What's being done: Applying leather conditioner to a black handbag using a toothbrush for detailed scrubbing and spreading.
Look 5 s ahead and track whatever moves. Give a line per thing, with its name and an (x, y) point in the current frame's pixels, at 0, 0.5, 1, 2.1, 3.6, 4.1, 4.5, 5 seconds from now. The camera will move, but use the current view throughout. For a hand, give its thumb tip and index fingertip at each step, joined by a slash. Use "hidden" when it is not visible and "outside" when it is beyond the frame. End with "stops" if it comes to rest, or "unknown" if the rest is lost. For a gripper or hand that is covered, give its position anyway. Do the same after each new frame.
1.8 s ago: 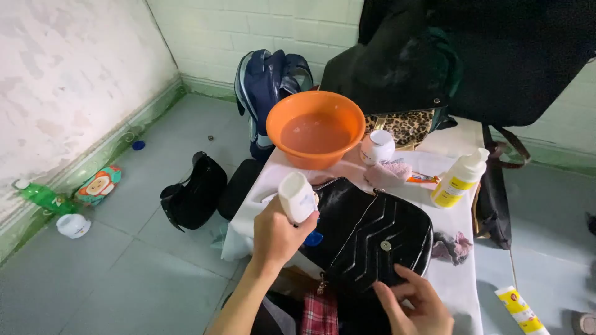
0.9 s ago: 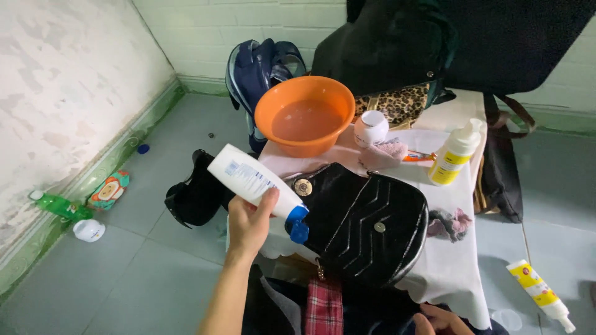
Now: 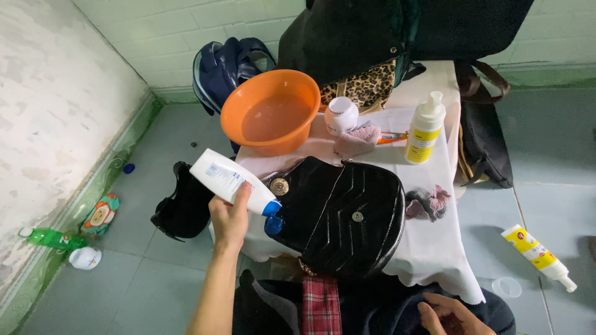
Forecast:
white lotion bottle with blue cap: (235, 182) (259, 184) (263, 181) (277, 181) (253, 193) (220, 193) (210, 191) (253, 197)
left hand: (245, 187)/(246, 186) (273, 193)/(270, 189) (283, 195)/(272, 189) (289, 192)/(284, 189) (265, 203)/(263, 203) (239, 200)/(238, 194) (223, 196)/(227, 187) (263, 207)/(272, 192)
right hand: (422, 308)/(427, 301) (426, 310)/(432, 308) (430, 313)/(435, 310) (434, 317)/(439, 316) (427, 316)/(430, 313) (423, 315)/(428, 314) (421, 315)/(425, 313) (418, 332)/(420, 326)

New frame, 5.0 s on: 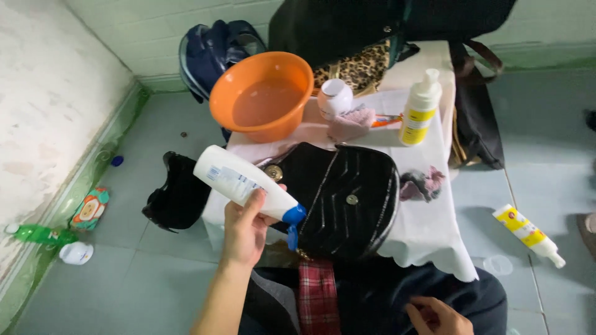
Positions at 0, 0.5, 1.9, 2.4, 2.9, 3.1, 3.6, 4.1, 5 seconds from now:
white lotion bottle with blue cap: (248, 185) (295, 196) hidden hidden (548, 168) (469, 80) (407, 69) (410, 70) (467, 130)
white and pink toothbrush: (244, 166) (244, 166) (244, 166) (244, 166) (244, 166) (244, 166) (200, 153) (202, 187) (238, 205)
left hand: (258, 195)/(267, 180) (311, 214)/(313, 207) unknown
right hand: (411, 313)/(413, 308) (416, 324)/(420, 318) unknown

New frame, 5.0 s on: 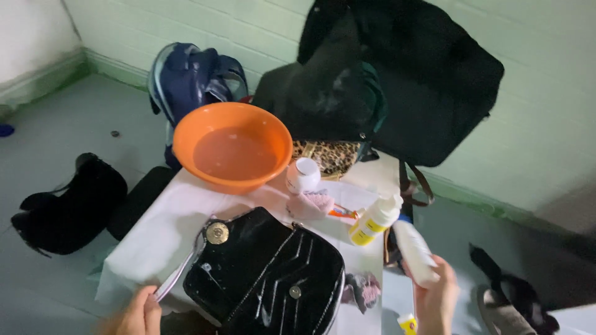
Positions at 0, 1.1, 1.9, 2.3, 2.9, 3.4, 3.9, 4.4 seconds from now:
white lotion bottle with blue cap: (415, 253) (388, 149) (398, 150) (393, 156) stops
white and pink toothbrush: (182, 268) (200, 272) (200, 269) (179, 267) (192, 289) (189, 301) (206, 312) (197, 321)
black quilted leather handbag: (266, 274) (266, 274) (266, 274) (266, 274) (266, 274) (266, 274) (266, 274) (290, 277)
left hand: (153, 301)/(158, 292) (186, 312)/(180, 306) (188, 306)/(181, 304) (154, 312)/(149, 291) (152, 320)/(151, 310) (137, 329)/(156, 310) outside/(171, 324) outside
right hand: (435, 267)/(432, 256) (384, 150)/(401, 148) (374, 165)/(393, 160) (416, 209)/(427, 202) (352, 284)/(360, 273) (355, 282)/(364, 275) (356, 283)/(364, 277) (341, 300)/(361, 265)

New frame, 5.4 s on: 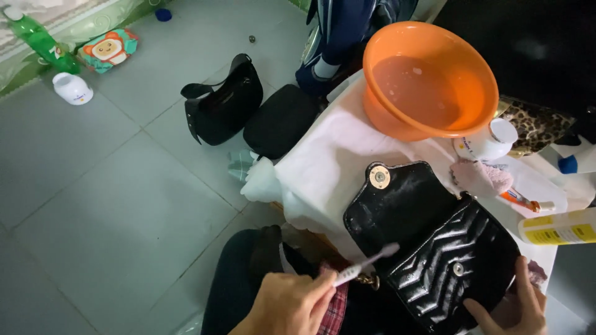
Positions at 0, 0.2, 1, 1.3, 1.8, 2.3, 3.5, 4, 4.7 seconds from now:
white and pink toothbrush: (359, 269) (336, 243) (355, 245) (376, 253) (353, 255) (372, 225) (344, 217) (353, 207) (359, 211)
black quilted leather handbag: (432, 244) (431, 244) (417, 242) (418, 239) (416, 237) (421, 237) (421, 242) stops
left hand: (329, 286)/(331, 278) (309, 264)/(312, 259) (332, 270)/(322, 263) (349, 275)/(344, 268) (321, 277)/(319, 275) (352, 250)/(342, 243) (319, 249)/(315, 247) (330, 235)/(324, 236) (339, 239)/(328, 243)
right hand: (466, 308)/(520, 260) (465, 303)/(520, 259) (449, 302)/(501, 259) (450, 300)/(501, 257) (448, 298)/(501, 257) (452, 298)/(508, 259) stops

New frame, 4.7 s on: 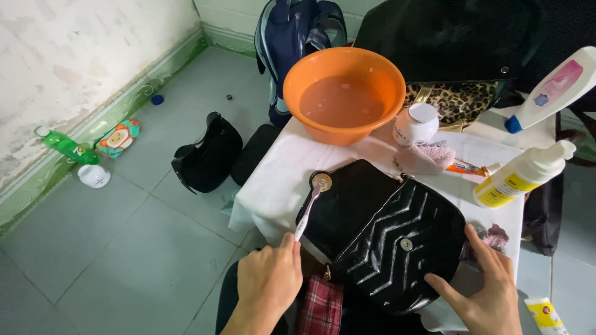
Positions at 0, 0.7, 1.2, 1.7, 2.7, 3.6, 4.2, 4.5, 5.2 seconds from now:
white and pink toothbrush: (306, 216) (321, 194) (312, 199) (314, 194) (309, 188) (319, 199) (320, 209) (304, 258) (296, 251)
left hand: (292, 245)/(285, 251) (307, 213)/(307, 196) (291, 239)/(299, 205) (298, 230)/(303, 198) (294, 218)/(298, 191) (303, 229)/(306, 206) (304, 242)/(308, 218) (281, 303)/(287, 269) (273, 297)/(281, 262)
right hand: (429, 283)/(467, 230) (429, 284)/(469, 231) (429, 284)/(469, 231) (432, 284)/(470, 230) (436, 281)/(470, 230) (428, 261)/(472, 230) stops

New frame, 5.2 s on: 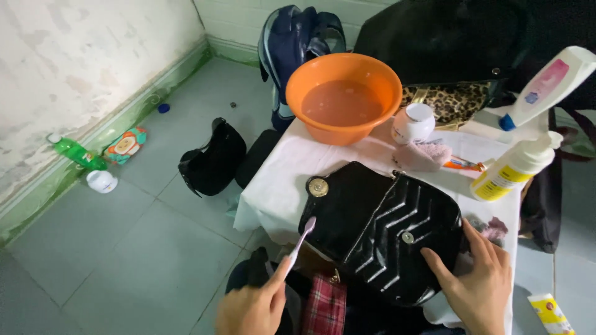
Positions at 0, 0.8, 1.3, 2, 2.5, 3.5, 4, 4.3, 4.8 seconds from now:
white and pink toothbrush: (298, 247) (328, 195) (300, 239) (324, 252) (306, 234) (296, 137) (298, 212) (296, 201) (299, 194)
left hand: (276, 291)/(284, 257) (309, 220)/(319, 198) (274, 278)/(286, 242) (302, 292)/(310, 256) (279, 261)/(286, 243) (272, 144)/(271, 158) (271, 218)/(276, 217) (273, 207)/(261, 214) (277, 202)/(260, 211)
right hand: (426, 255)/(465, 224) (426, 254)/(463, 225) (424, 256)/(463, 226) (438, 236)/(458, 225) (445, 206)/(451, 204) (424, 189)/(421, 180) (424, 185)/(424, 175) stops

